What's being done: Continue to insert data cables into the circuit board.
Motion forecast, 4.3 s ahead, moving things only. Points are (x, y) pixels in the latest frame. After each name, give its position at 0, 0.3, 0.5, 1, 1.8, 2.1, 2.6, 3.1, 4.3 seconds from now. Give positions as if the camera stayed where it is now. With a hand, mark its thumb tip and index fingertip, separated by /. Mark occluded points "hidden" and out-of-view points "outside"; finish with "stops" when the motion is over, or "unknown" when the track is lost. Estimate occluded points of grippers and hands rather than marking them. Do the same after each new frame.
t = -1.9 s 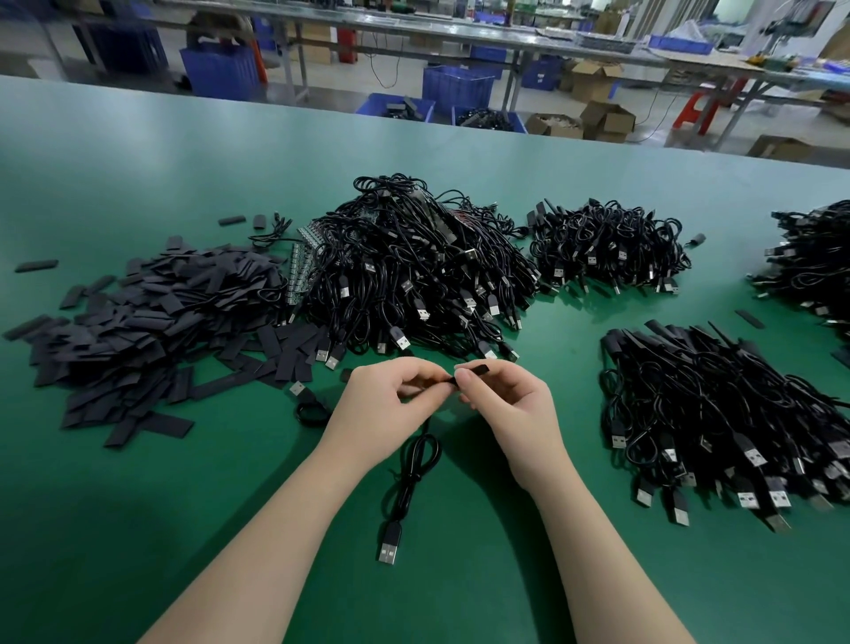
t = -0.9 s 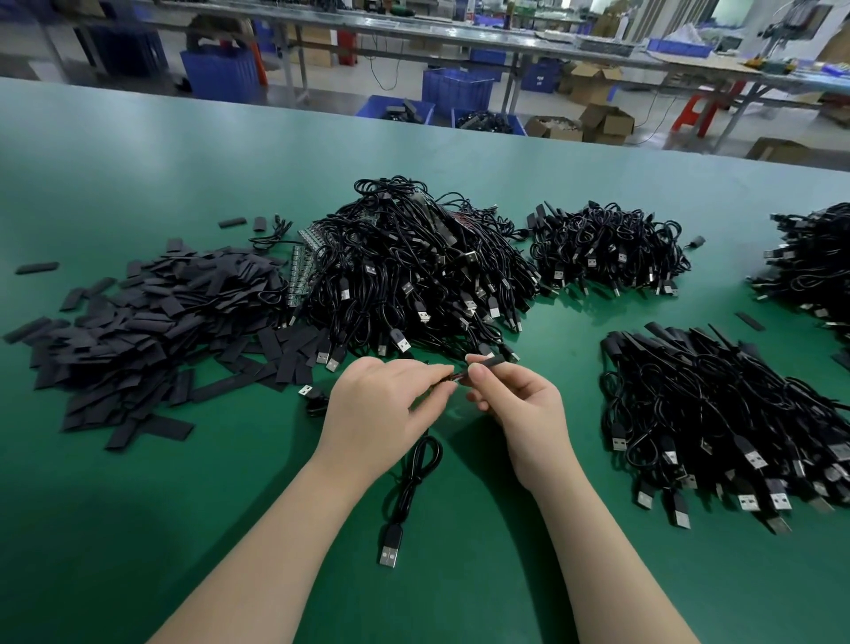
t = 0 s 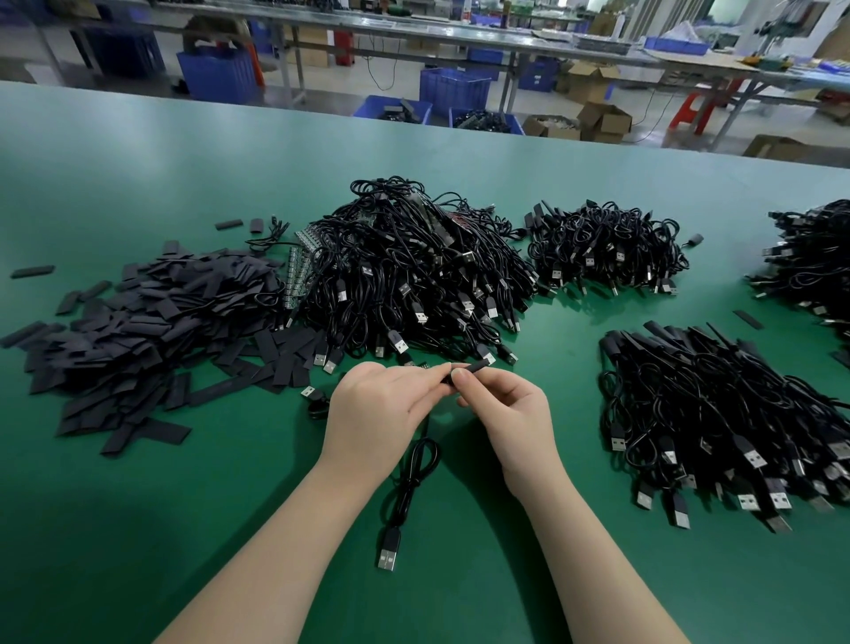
black heat-shrink sleeve: (466, 372) (465, 373) (468, 373) (470, 370) (455, 369) (456, 370) (463, 370) (466, 372) (535, 328)
left hand: (446, 380)/(447, 364) (446, 381)/(444, 370) (441, 382)/(447, 375) (439, 383)/(443, 378) (438, 387)/(436, 369) (442, 384)/(441, 369) (445, 391)/(445, 370) (445, 390)/(448, 368) (452, 387)/(448, 342)
right hand: (450, 375)/(447, 383) (448, 372)/(448, 389) (444, 375)/(443, 391) (445, 376)/(444, 392) (461, 368)/(473, 337) (476, 363)/(477, 348) (482, 360)/(483, 354) (485, 357)/(485, 358) (465, 360)/(456, 357)

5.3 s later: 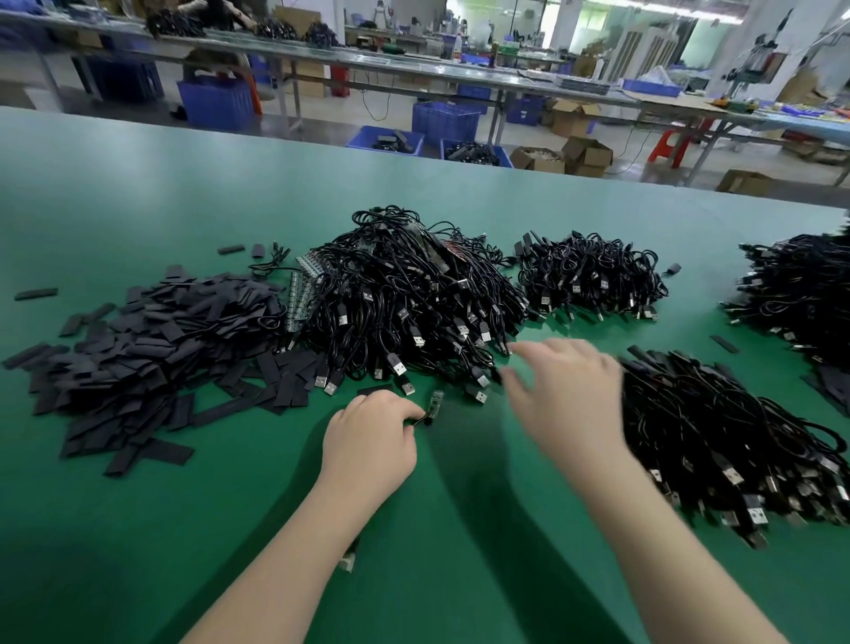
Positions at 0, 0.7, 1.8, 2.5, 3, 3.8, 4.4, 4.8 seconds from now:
black USB cable with small circuit board: (385, 471) (320, 428) (323, 438) (334, 432) (337, 431) (335, 430) (340, 429) (347, 425)
left hand: (407, 417)/(426, 401) (399, 430)/(408, 412) (415, 395)/(418, 367) (436, 406)/(445, 388) (442, 406)/(450, 391) (436, 411)/(453, 383) (447, 418)/(457, 384) (447, 421)/(454, 364)
right hand: (503, 364)/(511, 343) (389, 386)/(374, 385) (452, 392)/(460, 382) (443, 402)/(443, 386) (447, 398)/(452, 403) (449, 403)/(451, 397) (451, 404)/(456, 399) (451, 402)/(456, 403)

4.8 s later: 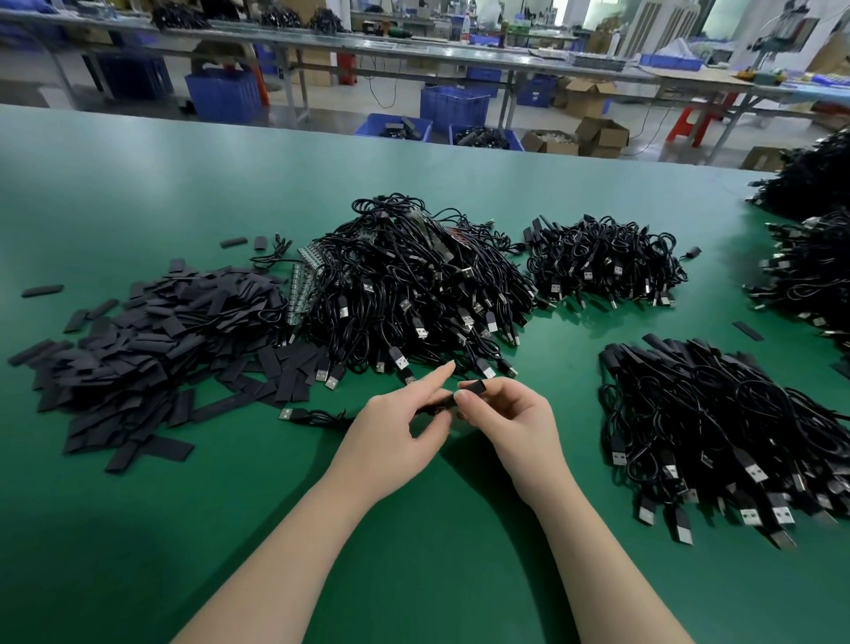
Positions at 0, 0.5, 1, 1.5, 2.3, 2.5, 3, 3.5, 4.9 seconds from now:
black USB cable with small circuit board: (345, 421) (337, 422) (337, 423) (337, 425) (330, 424) (332, 425) (332, 428) (337, 429) (432, 408)
black heat-shrink sleeve: (470, 389) (477, 383) (472, 387) (470, 388) (474, 388) (470, 387) (455, 380) (457, 378) (500, 357)
left hand: (450, 416)/(457, 357) (444, 408)/(454, 390) (442, 406)/(449, 386) (442, 408)/(448, 387) (443, 404)/(444, 389) (442, 404)/(446, 391) (433, 399)/(439, 378) (438, 397)/(444, 378) (443, 415)/(451, 393)
right hand: (454, 397)/(458, 397) (462, 389)/(465, 386) (458, 391)/(460, 389) (457, 390)/(459, 391) (453, 393)/(453, 391) (446, 397)/(450, 406) (446, 393)/(466, 347) (456, 389)/(469, 353) (484, 374)/(469, 379)

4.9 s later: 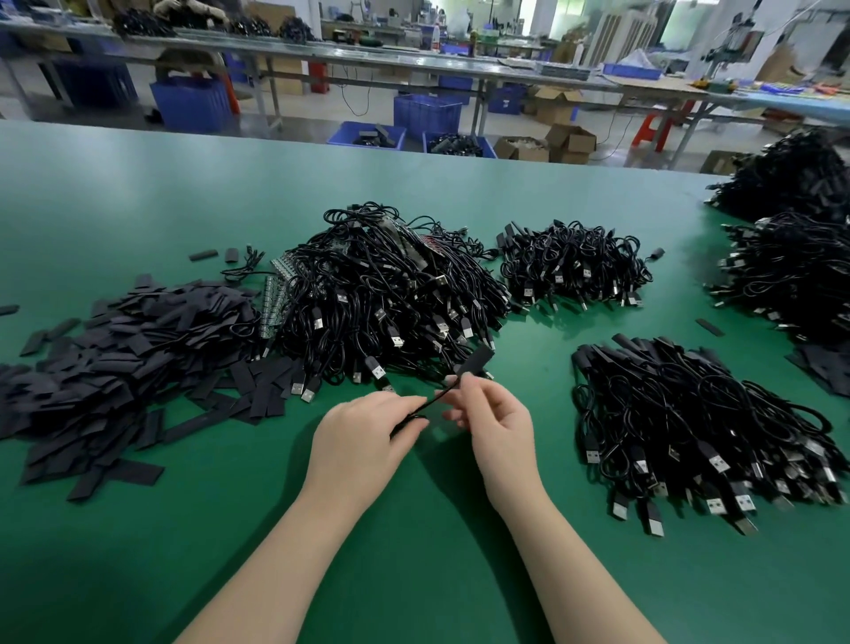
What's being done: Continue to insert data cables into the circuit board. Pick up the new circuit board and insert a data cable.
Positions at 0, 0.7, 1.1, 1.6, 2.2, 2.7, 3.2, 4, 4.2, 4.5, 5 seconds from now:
black USB cable with small circuit board: (409, 417) (714, 400) (691, 408) hidden hidden hidden hidden hidden hidden hidden hidden
black heat-shrink sleeve: (474, 363) (696, 333) hidden hidden hidden hidden hidden hidden hidden hidden hidden
green circuit board strip with attached cables: hidden hidden hidden hidden (442, 275) (500, 156) (594, 276) (396, 465) (392, 456) (403, 472) (417, 478)
left hand: (421, 423)/(427, 400) (418, 408)/(433, 384) (413, 408)/(431, 388) (394, 389)/(411, 370) (396, 387)/(413, 371) (396, 387)/(413, 373) (391, 386)/(407, 366) (366, 396)/(374, 369) (391, 383)/(405, 364) (419, 388)/(425, 376) (422, 382)/(421, 376)
right hand: (459, 380)/(444, 386) (692, 338)/(709, 362) (655, 355)/(697, 366) (478, 253)/(494, 231) (430, 237)/(433, 245) (558, 112)/(544, 124) (701, 203)/(683, 215) (424, 404)/(428, 388) (433, 411)/(427, 418) (428, 386)/(429, 391) (430, 396)/(433, 404)

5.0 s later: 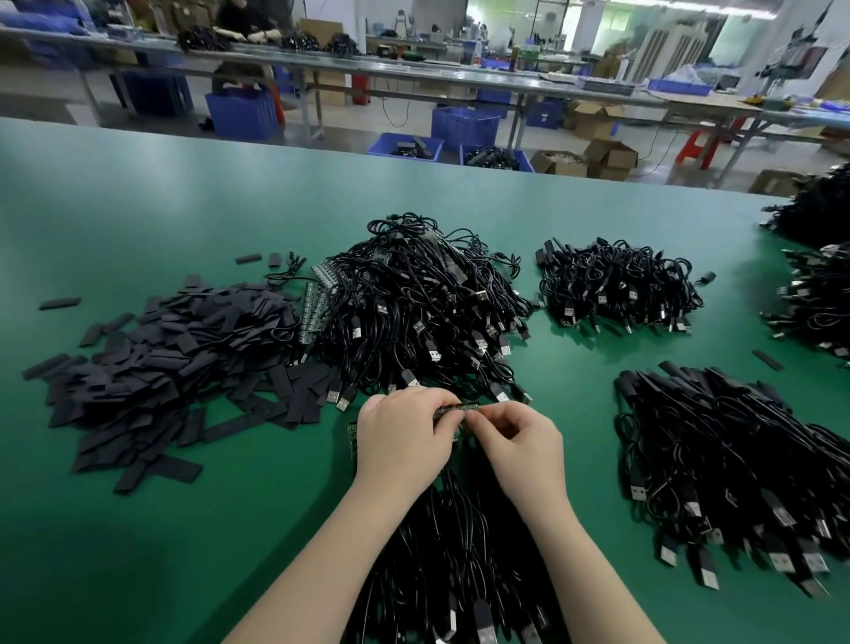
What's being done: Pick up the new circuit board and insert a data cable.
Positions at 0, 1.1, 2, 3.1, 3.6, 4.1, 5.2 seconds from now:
green circuit board strip with attached cables: (449, 498) (419, 548) stops
black USB cable with small circuit board: hidden (297, 370) (301, 379) (328, 457) stops
left hand: (459, 399)/(458, 392) (274, 319)/(268, 286) (310, 332)/(309, 307) (453, 431)/(452, 406) (449, 426)/(449, 415) (455, 433)/(460, 420) (448, 423)/(457, 402)
right hand: (466, 414)/(469, 423) (376, 379)/(369, 358) (328, 393)/(324, 400) (465, 416)/(471, 406) (459, 428)/(459, 414) (476, 412)/(478, 410) (474, 414)/(480, 409)

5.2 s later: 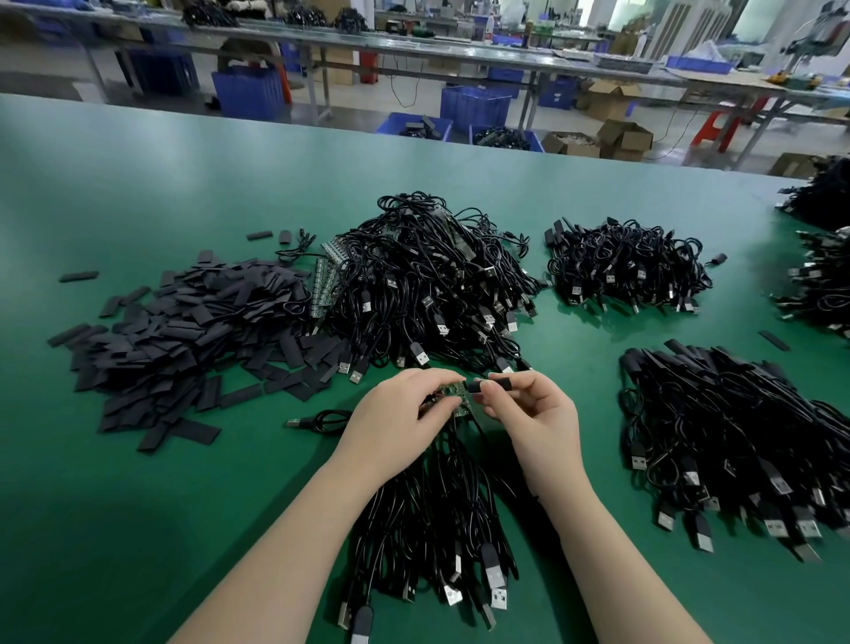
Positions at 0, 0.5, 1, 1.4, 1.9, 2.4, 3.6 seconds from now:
left hand: (456, 394)/(465, 374) (458, 396)/(464, 375) (455, 395)/(466, 375) (458, 399)/(469, 378) (469, 403)/(467, 371) (465, 400)/(461, 391) (467, 403)/(465, 384)

